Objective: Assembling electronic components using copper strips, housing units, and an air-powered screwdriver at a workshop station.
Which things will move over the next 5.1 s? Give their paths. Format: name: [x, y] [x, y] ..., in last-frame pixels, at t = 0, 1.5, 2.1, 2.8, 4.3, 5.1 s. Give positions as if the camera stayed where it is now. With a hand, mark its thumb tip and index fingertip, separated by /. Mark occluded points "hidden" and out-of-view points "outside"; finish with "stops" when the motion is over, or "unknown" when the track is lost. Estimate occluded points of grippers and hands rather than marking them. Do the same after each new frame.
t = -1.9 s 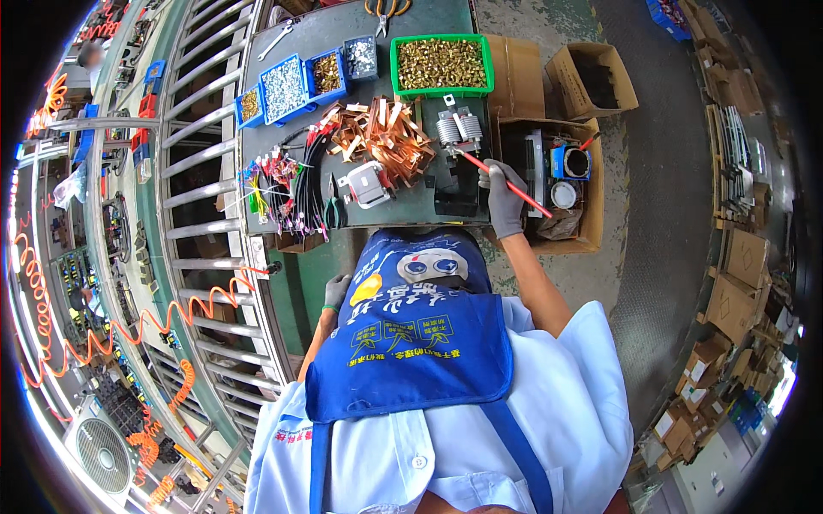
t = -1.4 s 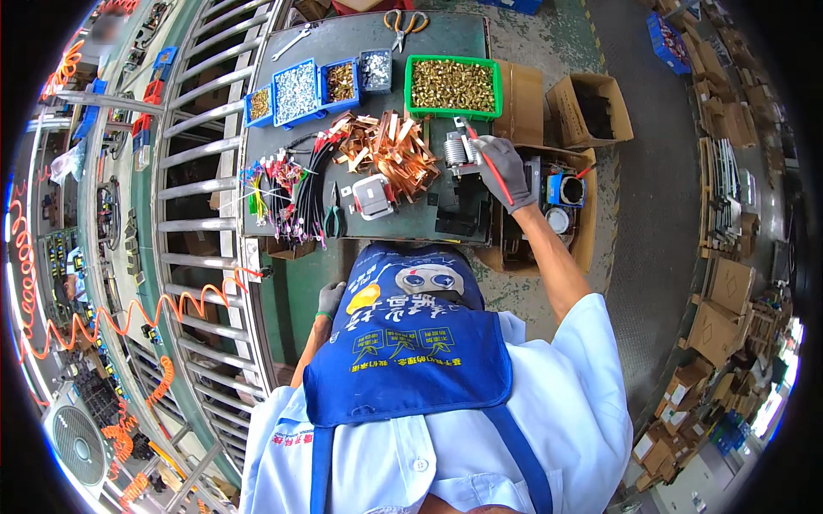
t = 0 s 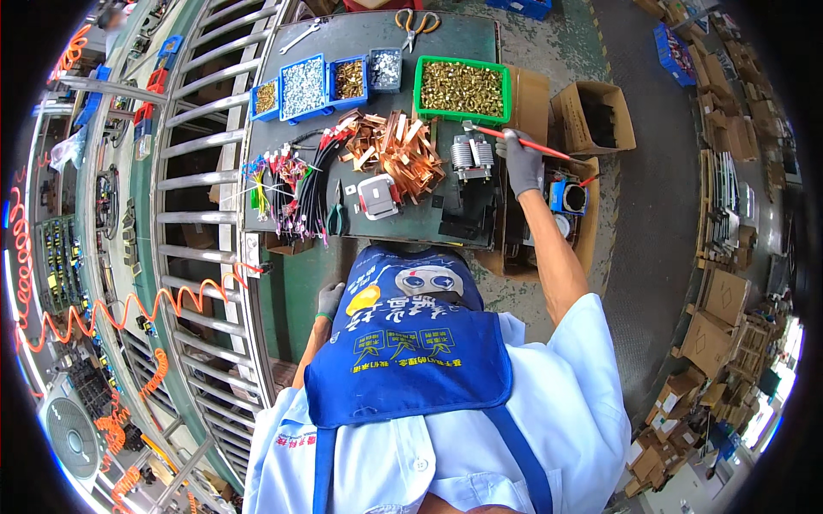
red-handled brush: [521, 141] [502, 159] [504, 152] [527, 169] [599, 213] [599, 213]
right hand: [511, 132]/[507, 132] [496, 153]/[491, 144] [492, 143]/[488, 135] [520, 158]/[522, 148] [552, 214]/[555, 210] [475, 153]/[474, 149]

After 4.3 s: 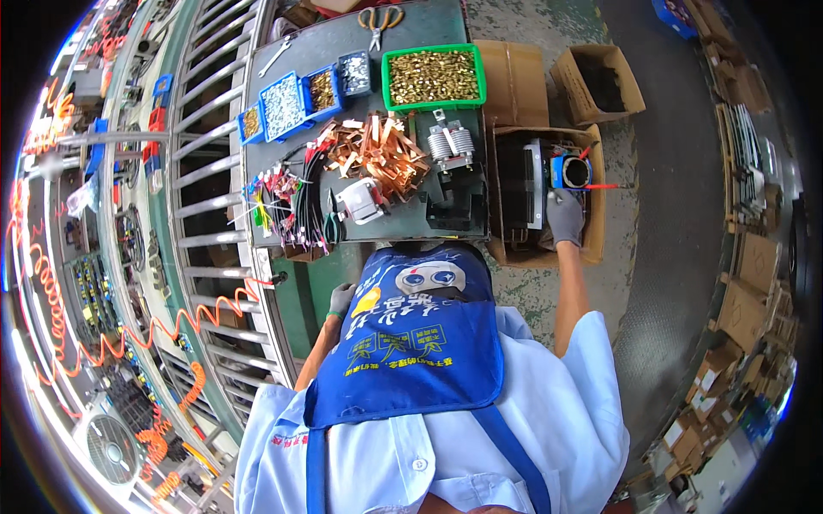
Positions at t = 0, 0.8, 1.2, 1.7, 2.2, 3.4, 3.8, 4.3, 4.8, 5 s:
metal transformer with twin silver coils: [450, 144] [450, 144] [450, 144] [450, 144] [450, 144] [457, 150] [464, 125] [475, 142] [477, 141] [481, 133]
left hand: [355, 284]/[355, 286] [354, 298]/[359, 298] [346, 299]/[349, 301] [360, 304]/[362, 306] [360, 284]/[360, 283] [438, 140]/[439, 163] [442, 123]/[450, 147] [439, 163]/[440, 155] [427, 165]/[426, 164] [420, 169]/[418, 161]
right hand: [553, 192]/[556, 188] [459, 141]/[458, 137] [459, 143]/[459, 141] [458, 140]/[455, 140] [459, 137]/[461, 139] [474, 135]/[467, 137] [479, 125]/[480, 106] [493, 144]/[493, 125] [496, 139]/[497, 125] [498, 137]/[505, 118]

